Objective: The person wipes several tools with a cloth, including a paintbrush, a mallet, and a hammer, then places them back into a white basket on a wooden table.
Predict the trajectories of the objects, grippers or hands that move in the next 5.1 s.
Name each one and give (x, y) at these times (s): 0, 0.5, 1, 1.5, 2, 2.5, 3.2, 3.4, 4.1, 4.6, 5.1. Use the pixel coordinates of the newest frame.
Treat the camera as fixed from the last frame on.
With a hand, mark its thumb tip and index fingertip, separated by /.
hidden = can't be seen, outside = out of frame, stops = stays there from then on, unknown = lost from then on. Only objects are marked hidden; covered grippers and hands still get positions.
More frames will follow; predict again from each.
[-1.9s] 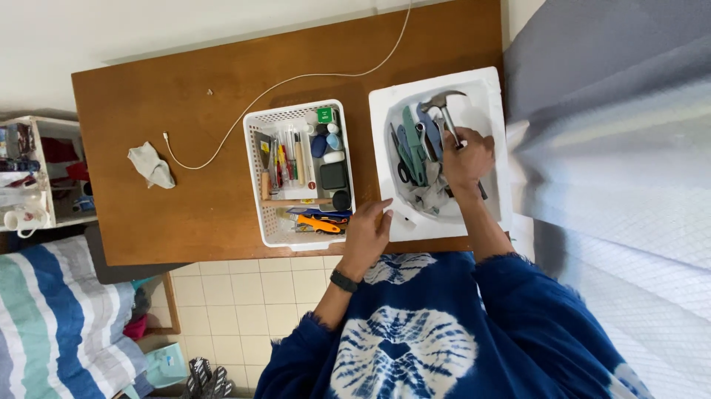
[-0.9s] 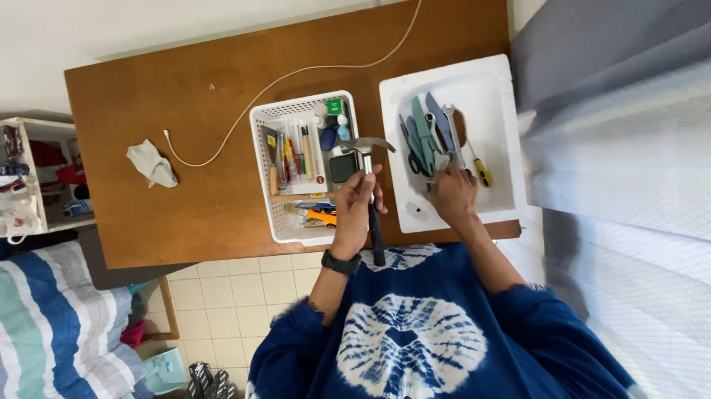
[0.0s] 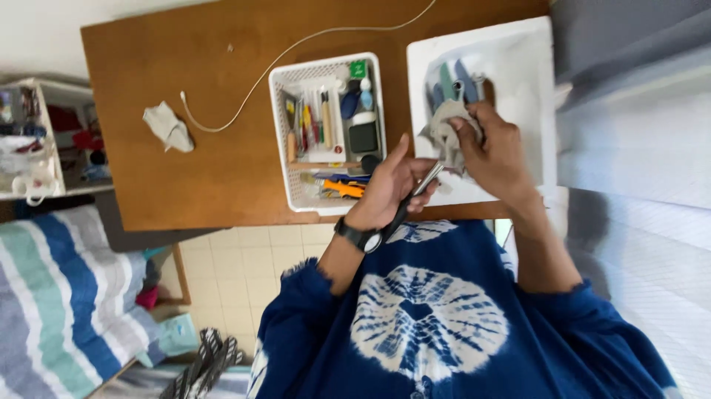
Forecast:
claw hammer with black grip: (416, 192) (421, 191) (418, 170) (415, 175) (401, 175) (404, 163) (399, 163) (400, 164) (405, 169) (409, 174) (427, 147)
light grey cloth: (450, 131) (452, 130) (456, 118) (445, 150) (442, 123) (457, 115) (450, 142) (476, 132) (473, 140) (452, 124) (466, 122)
left hand: (403, 134)/(447, 168) (407, 127)/(435, 168) (435, 155)/(434, 179) (431, 170)/(438, 171) (425, 162)/(425, 155) (418, 156)/(423, 146) (403, 163)/(414, 155) (404, 162)/(418, 155) (408, 166)/(422, 158) (413, 165)/(423, 151) (427, 159)/(430, 142)
right hand: (456, 121)/(462, 118) (452, 119)/(457, 117) (473, 97)/(468, 102) (434, 135)/(445, 129) (429, 122)/(437, 104) (471, 84)/(488, 74) (443, 129)/(429, 146) (477, 122)/(458, 121) (461, 130)/(449, 147) (438, 131)/(438, 116) (480, 107)/(470, 96)

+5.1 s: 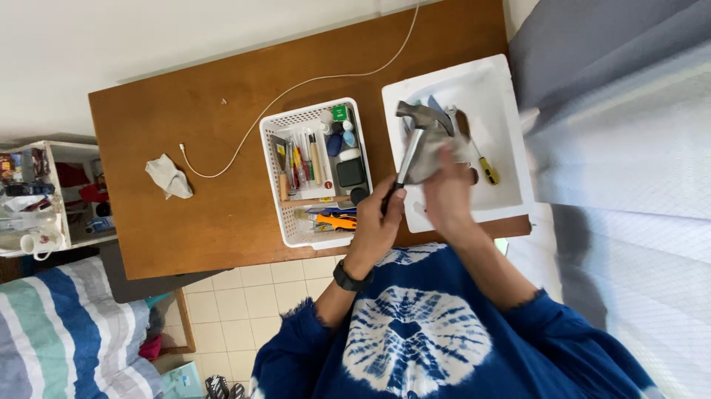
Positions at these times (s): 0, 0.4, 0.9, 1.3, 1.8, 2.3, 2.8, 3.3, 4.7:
claw hammer with black grip: (400, 180) (407, 177) (402, 168) (402, 174) (394, 180) (378, 187) (366, 186) (368, 186) (382, 196)
light grey cloth: (433, 155) (426, 150) (418, 148) (411, 142) (394, 169) (407, 212) (407, 222) (398, 219) (407, 195)
left hand: (401, 190)/(403, 175) (398, 194)/(414, 202) (405, 193)/(399, 192) (392, 184)/(406, 200) (374, 154)/(385, 148) (351, 152)/(358, 146) (335, 149)/(344, 142) (337, 153)/(341, 152) (349, 151)/(362, 155)
right hand: (444, 141)/(436, 131) (414, 132)/(400, 150) (405, 134)/(392, 151) (412, 130)/(410, 149) (374, 170)/(380, 198) (391, 222)/(410, 259) (382, 219)/(396, 259) (410, 230)/(398, 204) (385, 188)/(386, 214)

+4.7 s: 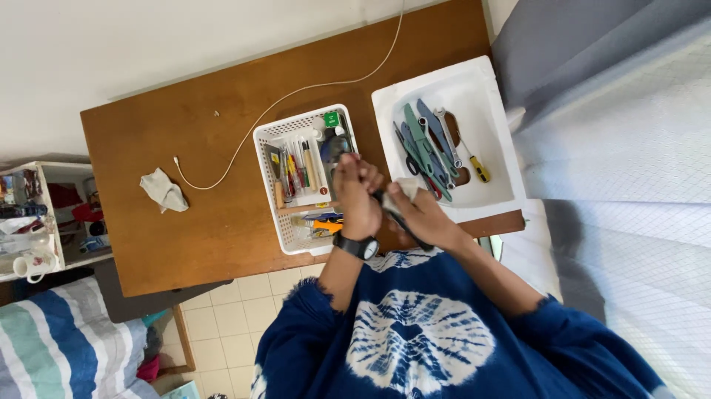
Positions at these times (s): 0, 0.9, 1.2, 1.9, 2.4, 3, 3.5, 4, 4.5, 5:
claw hammer with black grip: (379, 197) (443, 165) (434, 173) (405, 167) (405, 171) (413, 180) (386, 169) (395, 176) (390, 153) (381, 152)
light grey cloth: (403, 195) (465, 151) (462, 146) (404, 159) (424, 151) (409, 152) (416, 157) (423, 151) (413, 175) (406, 172)
left hand: (345, 155)/(358, 159) (431, 215)/(429, 211) (424, 201)/(428, 193) (401, 177)/(411, 175) (396, 188)/(413, 198) (408, 198)/(414, 214) (378, 184)/(396, 192) (376, 185)/(403, 200) (400, 169)/(400, 167) (399, 169)/(402, 167)
right hand: (382, 188)/(384, 214) (456, 132)/(444, 147) (450, 122)/(442, 152) (419, 161)/(425, 143) (429, 139)/(440, 137) (423, 137)/(404, 135) (420, 150)/(415, 146) (417, 147)/(412, 135) (412, 174)/(404, 175) (412, 170)/(411, 175)

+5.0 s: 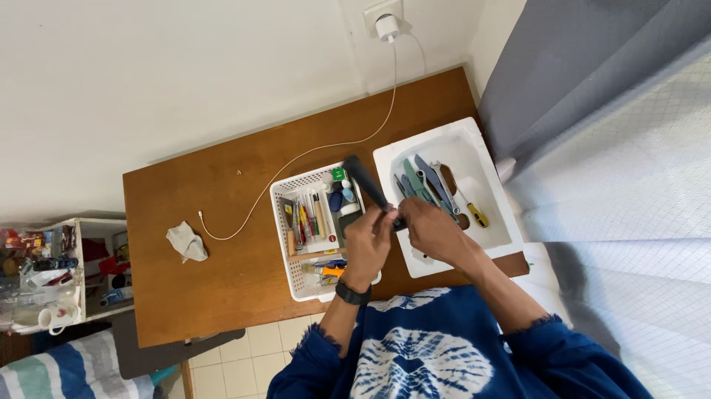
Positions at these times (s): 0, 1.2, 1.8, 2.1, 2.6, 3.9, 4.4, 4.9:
claw hammer with black grip: (378, 198) (363, 181) (373, 184) (391, 180) (391, 182) (363, 212) (392, 238) (386, 236)
light grey cloth: (403, 216) (413, 220) (402, 213) (396, 216) (393, 229) (429, 206) (439, 204) (428, 194)
left hand: (395, 213)/(397, 211) (394, 205)/(391, 185) (385, 209)/(386, 210) (393, 210)/(392, 208) (390, 213)/(389, 211) (364, 228)/(349, 198) (401, 242)/(400, 243) (393, 235)/(388, 244)
right hand: (409, 215)/(408, 219) (425, 202)/(413, 201) (395, 222)/(384, 203) (401, 229)/(398, 228) (393, 241)/(393, 235) (422, 203)/(414, 196) (423, 209)/(415, 197) (434, 194)/(422, 185)

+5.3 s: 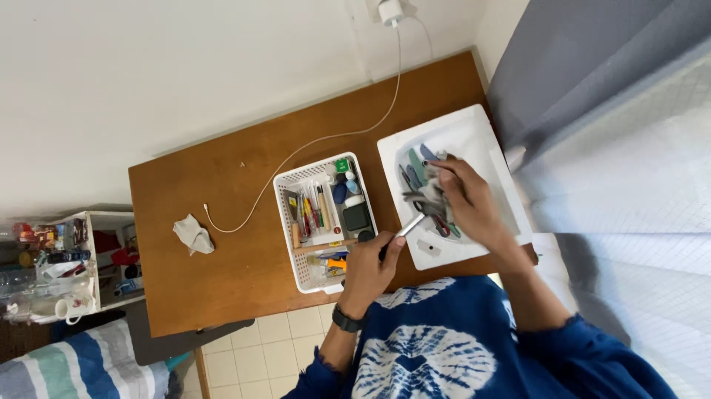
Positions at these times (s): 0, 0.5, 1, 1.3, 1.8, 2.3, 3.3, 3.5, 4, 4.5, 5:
claw hammer with black grip: (396, 237) (395, 238) (398, 233) (397, 231) (381, 237) (348, 239) (382, 240) (402, 227) (404, 209) (376, 211) (379, 221)
light grey cloth: (437, 186) (432, 194) (450, 189) (443, 190) (434, 189) (405, 206) (395, 209) (424, 184) (413, 201) (398, 222) (407, 237)
left hand: (401, 240)/(398, 248) (399, 236)/(401, 244) (402, 231)/(406, 239) (402, 235)/(396, 252) (381, 241)/(389, 247) (349, 236)/(361, 253) (383, 229)/(400, 251) (398, 233)/(412, 248) (390, 223)/(416, 244) (375, 196)/(376, 189) (357, 189)/(369, 177)
right hand: (445, 173)/(429, 168) (430, 179)/(432, 203) (457, 174)/(454, 185) (447, 186)/(439, 170) (445, 177)/(440, 191) (415, 194)/(407, 202) (377, 199)/(369, 211) (406, 181)/(399, 195) (386, 202)/(382, 212) (393, 230)/(393, 220) (381, 257)/(389, 268)

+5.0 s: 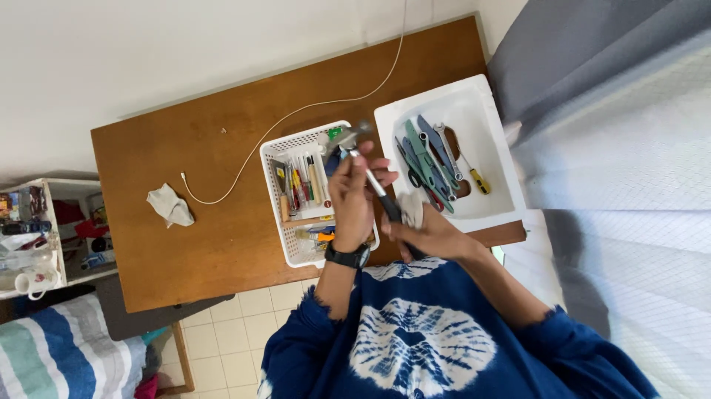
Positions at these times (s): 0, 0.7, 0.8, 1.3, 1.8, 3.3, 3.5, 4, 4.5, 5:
claw hammer with black grip: (380, 192) (359, 193) (358, 192) (385, 189) (390, 191) (420, 171) (417, 177) (409, 183) stops
light grey cloth: (411, 208) (410, 235) (414, 232) (414, 210) (423, 219) (422, 161) (425, 158) (404, 169) (415, 161) (413, 161)
left hand: (358, 156)/(370, 144) (314, 170)/(342, 175) (316, 170)/(341, 174) (360, 159)/(382, 154) (368, 150)/(392, 152) (419, 198)/(414, 201) (418, 201)/(405, 201) (405, 196)/(407, 203) (409, 209)/(397, 210) (408, 207)/(397, 212)
right hand: (382, 229)/(391, 240) (409, 202)/(400, 235) (407, 203)/(401, 242) (394, 216)/(414, 221) (387, 235)/(404, 252) (426, 145)/(413, 149) (430, 136)/(419, 143) (405, 168)/(401, 158) (420, 137)/(412, 145) (418, 143)/(411, 149)

